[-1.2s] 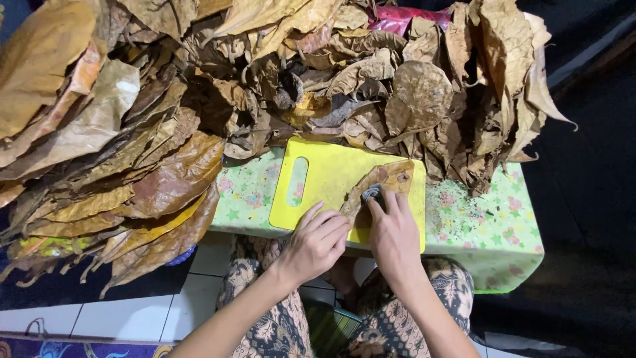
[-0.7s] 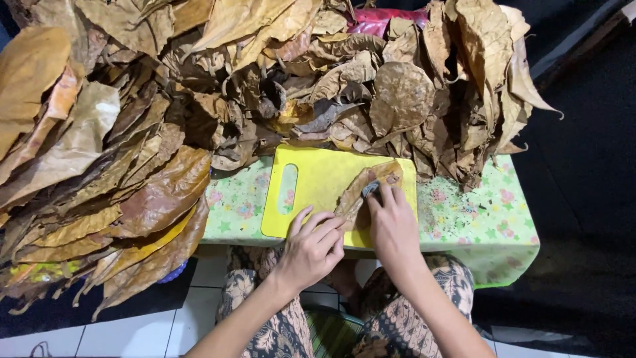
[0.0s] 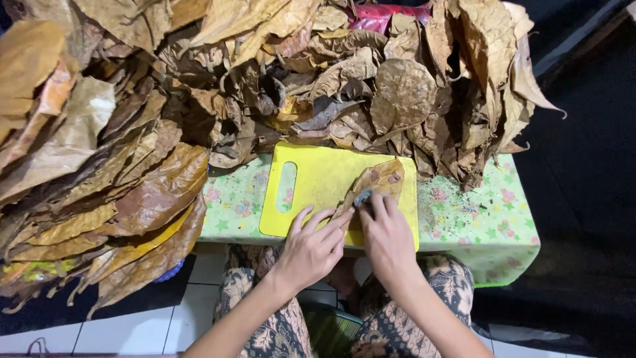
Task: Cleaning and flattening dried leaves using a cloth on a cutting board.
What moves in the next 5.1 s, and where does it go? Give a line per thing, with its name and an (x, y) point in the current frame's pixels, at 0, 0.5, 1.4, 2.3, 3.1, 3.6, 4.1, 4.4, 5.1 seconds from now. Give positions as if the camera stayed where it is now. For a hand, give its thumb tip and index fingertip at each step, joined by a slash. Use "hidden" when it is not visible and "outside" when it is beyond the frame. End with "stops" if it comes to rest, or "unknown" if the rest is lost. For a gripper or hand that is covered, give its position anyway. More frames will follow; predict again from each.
small blue-gray cloth: (363, 198) (376, 185) (390, 170) (393, 168) (364, 206) (363, 203) (367, 203) (373, 193) (343, 188)
small dried brown leaf: (370, 188) (369, 193) (367, 194) (369, 193) (378, 198) (381, 196) (372, 196) (367, 193) (368, 183)
left hand: (342, 241)/(345, 236) (341, 246)/(350, 233) (343, 244)/(348, 236) (343, 242)/(348, 235) (340, 221)/(343, 207) (350, 212)/(353, 208) (329, 229)/(334, 225) (329, 239)/(335, 229) (332, 240)/(331, 228)
right hand: (369, 225)/(366, 208) (380, 208)/(378, 194) (394, 190)/(391, 178) (400, 187)/(394, 173) (370, 231)/(361, 213) (369, 228)/(361, 211) (370, 229)/(362, 212) (376, 220)/(366, 202) (351, 210)/(344, 198)

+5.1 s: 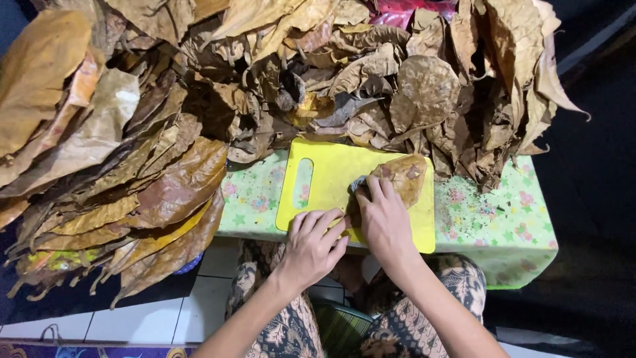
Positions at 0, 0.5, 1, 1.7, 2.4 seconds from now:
small blue-gray cloth: (359, 185) (371, 187) (377, 171) (382, 161) (387, 176)
small dried brown leaf: (387, 181) (392, 181) (379, 189) (373, 194) (375, 206)
right hand: (366, 208)/(359, 196) (372, 215)/(369, 202) (379, 199)/(379, 186) (386, 180)/(385, 180) (392, 205)/(393, 192)

